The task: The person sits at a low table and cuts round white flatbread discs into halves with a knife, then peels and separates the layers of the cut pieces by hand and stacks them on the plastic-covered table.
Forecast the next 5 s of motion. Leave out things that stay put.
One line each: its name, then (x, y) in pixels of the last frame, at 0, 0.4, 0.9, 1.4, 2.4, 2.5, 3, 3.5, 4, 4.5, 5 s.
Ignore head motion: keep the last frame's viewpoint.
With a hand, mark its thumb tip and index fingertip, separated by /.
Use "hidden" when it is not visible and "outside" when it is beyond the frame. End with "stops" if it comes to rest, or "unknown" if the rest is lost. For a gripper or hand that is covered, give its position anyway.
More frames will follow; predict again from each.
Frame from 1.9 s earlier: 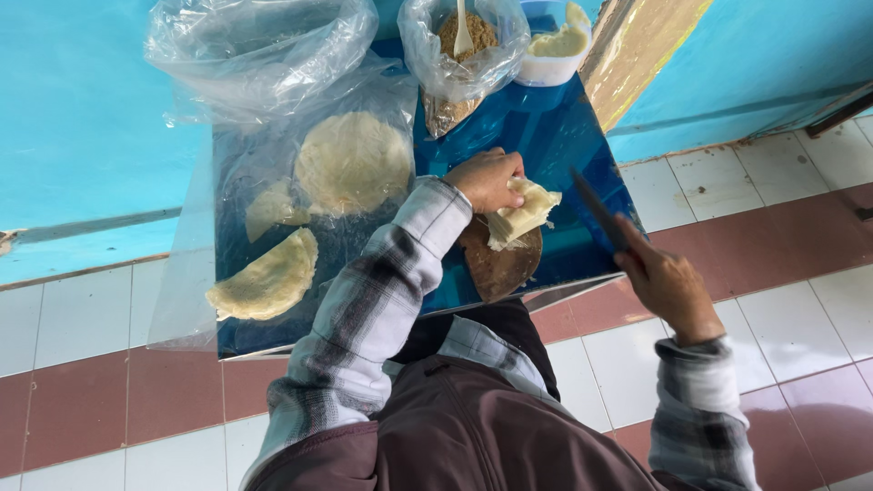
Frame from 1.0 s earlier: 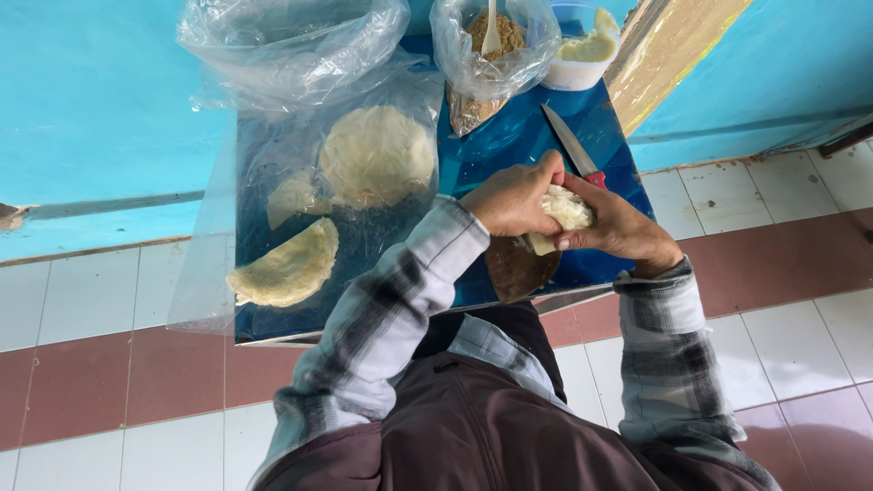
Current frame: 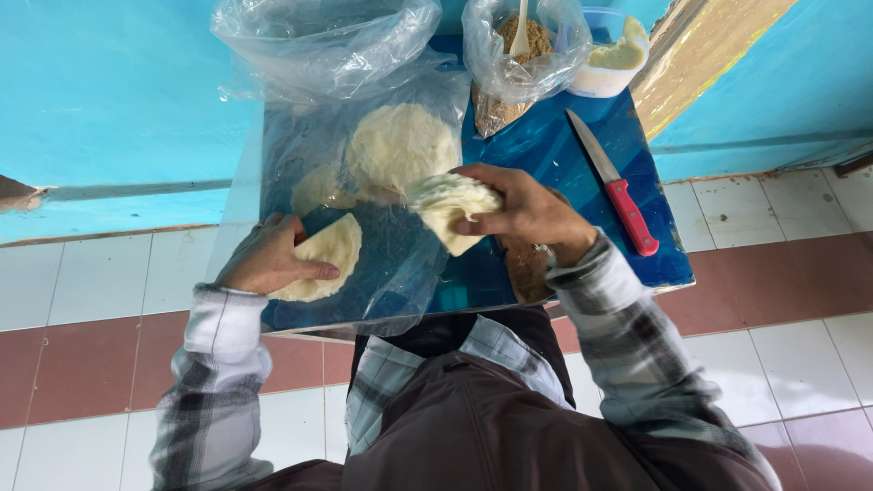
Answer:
stack of quarter-cut flatbread: (454, 209) (446, 216) (434, 352) (431, 388) (425, 405) (417, 380) (410, 291) (432, 301) (423, 301) (353, 228) (371, 229)
stack of half-round flatbread: (322, 259) (312, 264) (273, 291) (334, 357) (335, 323) (329, 332) (316, 379) (346, 379) (318, 326) (319, 311) (358, 348)
left hand: (337, 276)/(301, 242) (324, 278)/(305, 252) (268, 305)/(283, 259) (333, 360)/(367, 300) (335, 327)/(358, 266) (327, 334)/(350, 277) (307, 389)/(333, 324) (334, 393)/(367, 314) (300, 339)/(323, 247) (304, 331)/(323, 222) (350, 372)/(371, 266)
right hand: (464, 231)/(447, 184) (459, 237)/(437, 192) (466, 374)/(418, 319) (451, 402)/(400, 322) (448, 408)/(405, 328) (438, 381)/(404, 314) (438, 285)/(410, 285) (460, 303)/(433, 250) (439, 304)/(422, 273) (353, 231)/(359, 208) (391, 293)/(392, 253)

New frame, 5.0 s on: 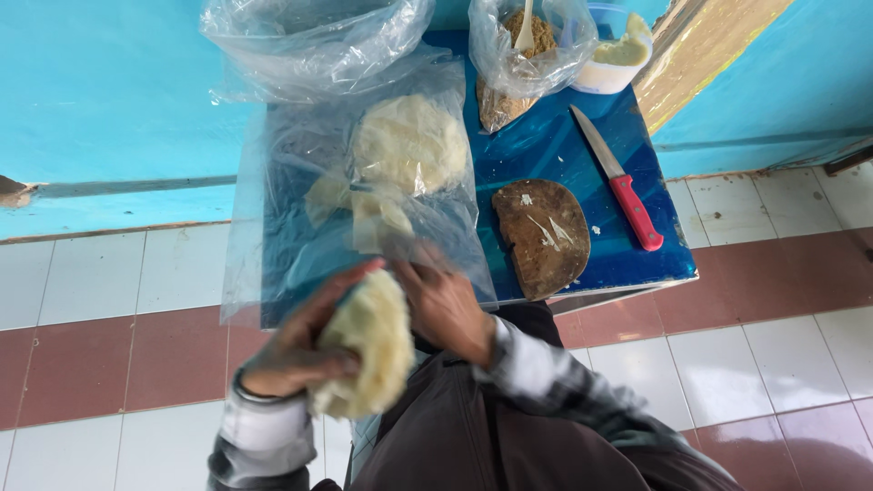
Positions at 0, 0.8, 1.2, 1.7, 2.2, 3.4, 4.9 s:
stack of half-round flatbread: (364, 344) (554, 240) (536, 221) (576, 249) (580, 284) (534, 230) (555, 209)
left hand: (357, 368)/(376, 262) (571, 254)/(565, 159) (526, 235)/(518, 167) (539, 269)/(579, 193) (536, 288)/(593, 249) (490, 194)/(492, 163) (544, 229)/(548, 213)
right hand: (395, 289)/(395, 249) (593, 225)/(573, 182) (559, 196)/(557, 164) (570, 275)/(574, 196) (563, 305)/(578, 251) (552, 215)/(552, 175) (578, 249)/(574, 240)

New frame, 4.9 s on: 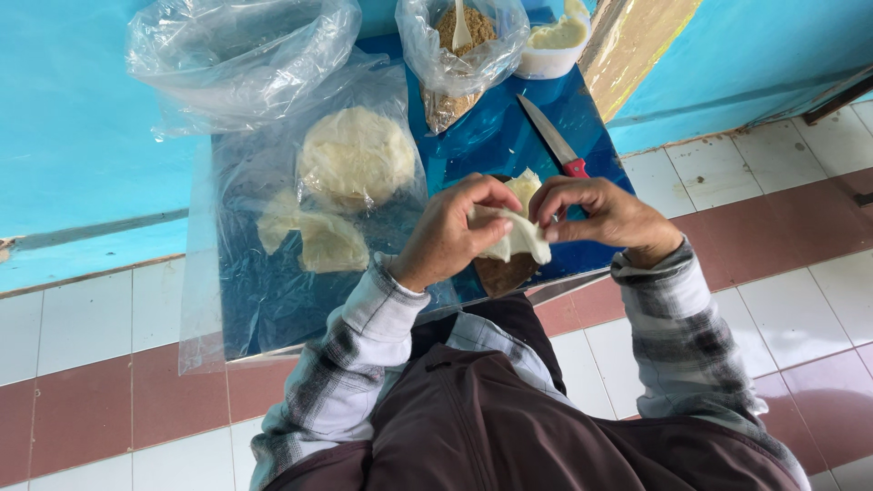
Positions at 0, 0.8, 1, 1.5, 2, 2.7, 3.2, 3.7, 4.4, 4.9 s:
red-handled knife: (569, 160) (569, 160) (569, 160) (569, 160) (569, 160) (569, 160) (569, 160) (574, 163) (573, 220) (547, 246)
stack of half-round flatbread: (516, 202) (508, 218) (509, 216) (507, 216) (505, 216) (507, 220) (506, 221) (515, 212) (511, 216) (503, 215)
left hand: (507, 223)/(509, 206) (480, 211)/(473, 199) (486, 209)/(478, 199) (478, 211)/(474, 208) (482, 213)/(475, 200) (486, 189)/(494, 173) (490, 191)/(493, 181) (512, 227)/(513, 212) (489, 221)/(495, 192) (503, 255)/(506, 239)
right hand: (546, 238)/(542, 228) (530, 179)/(538, 177) (535, 180)/(547, 174) (537, 189)/(547, 170) (523, 201)/(524, 187) (528, 189)/(515, 176) (514, 186)/(514, 176) (573, 195)/(578, 167) (587, 259)/(597, 205) (568, 277)/(581, 256)

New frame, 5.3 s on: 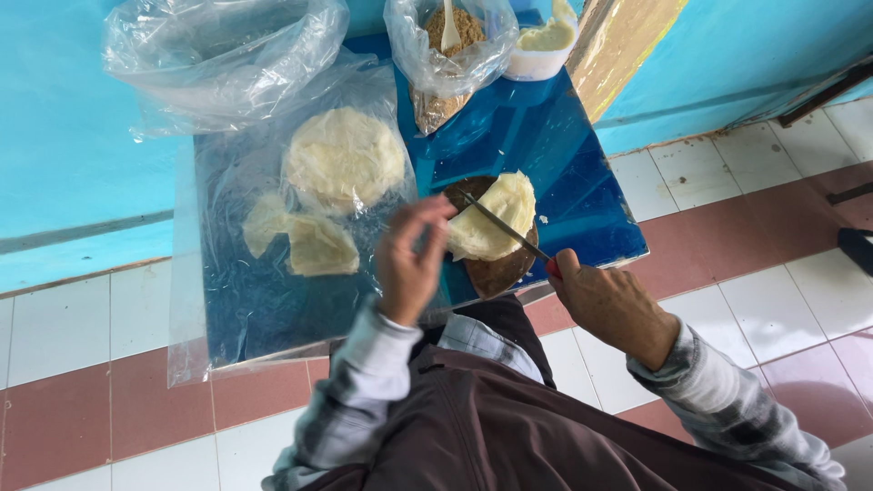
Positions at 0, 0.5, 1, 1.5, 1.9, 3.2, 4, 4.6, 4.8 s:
red-handled knife: (535, 251) (537, 249) (537, 253) (513, 234) (520, 239) (520, 243) (534, 255) (549, 268) (512, 234)
stack of half-round flatbread: (494, 218) (494, 218) (495, 217) (493, 217) (494, 217) (489, 206) (488, 198) stops
left hand: (446, 220)/(452, 211) (494, 285)/(514, 271) (487, 242)/(514, 216) (486, 253)/(513, 218) (486, 251)/(512, 217) (480, 239)/(504, 206) (480, 232)/(505, 199) stops
right hand: (549, 279)/(570, 279) (543, 278)/(567, 280) (544, 275)/(567, 281) (519, 255)/(540, 249) (529, 261)/(548, 253) (531, 264)/(553, 264) (549, 282)/(573, 279) (569, 299)/(589, 297) (525, 258)/(548, 255)

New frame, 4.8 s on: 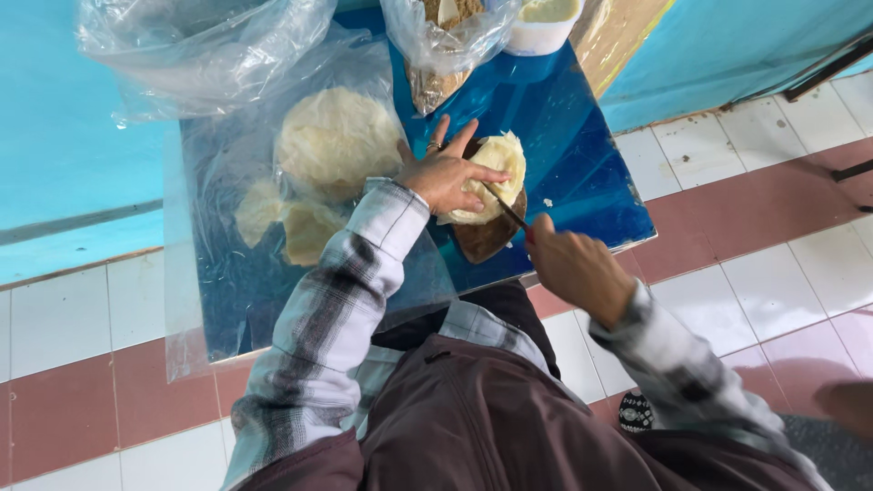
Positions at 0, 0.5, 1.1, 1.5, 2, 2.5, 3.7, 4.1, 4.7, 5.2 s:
red-handled knife: (518, 221) (578, 275) (558, 147) (538, 120) stops
stack of half-round flatbread: (488, 181) (489, 178) (484, 179) (484, 177) (485, 179) (483, 183) (494, 172) (475, 177) (470, 179) (404, 174)
left hand: (475, 216)/(501, 181) (476, 215)/(505, 178) (468, 190)/(432, 168) (472, 191)/(430, 157) (471, 196)/(449, 173) (467, 199)/(445, 163) (458, 194)/(438, 147) (446, 170)/(438, 138) (409, 151)/(439, 136) (384, 166)/(371, 135)
right hand: (527, 242)/(551, 238) (599, 306)/(618, 297) (549, 165)/(575, 158) (489, 147)/(511, 141) (493, 153)/(506, 140) (494, 161)/(512, 142) (527, 155)/(530, 115) (476, 169)/(486, 140) (464, 178)/(485, 144) (493, 163)/(500, 138)

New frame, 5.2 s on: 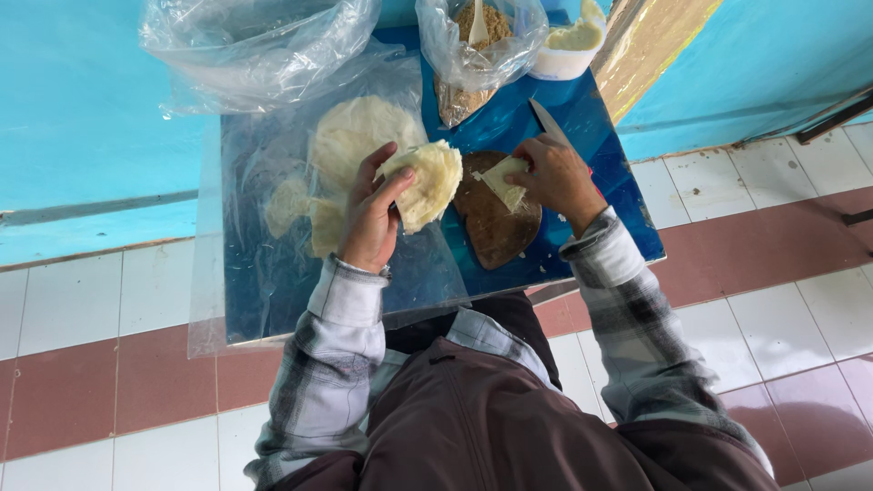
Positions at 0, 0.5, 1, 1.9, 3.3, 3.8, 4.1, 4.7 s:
stack of quarter-cut flatbread: (326, 228) (326, 228) (326, 228) (326, 228) (326, 228) (326, 228) (338, 221) (281, 183)
stack of half-round flatbread: (423, 183) (439, 196) (457, 198) (475, 244) (381, 300) (383, 273) (372, 268) (300, 226)
left hand: (405, 174)/(395, 144) (420, 186)/(410, 163) (420, 181)/(430, 162) (424, 308)/(407, 211) (340, 266)/(352, 243) (360, 275)/(368, 250) (413, 338)/(416, 316) (422, 330)/(421, 313)
right hand: (508, 180)/(516, 156) (523, 175)/(525, 169) (454, 197)/(477, 178) (492, 252)/(474, 200) (385, 301)/(376, 264) (384, 318)/(399, 238) (391, 300)/(379, 225) (321, 250)/(314, 187)

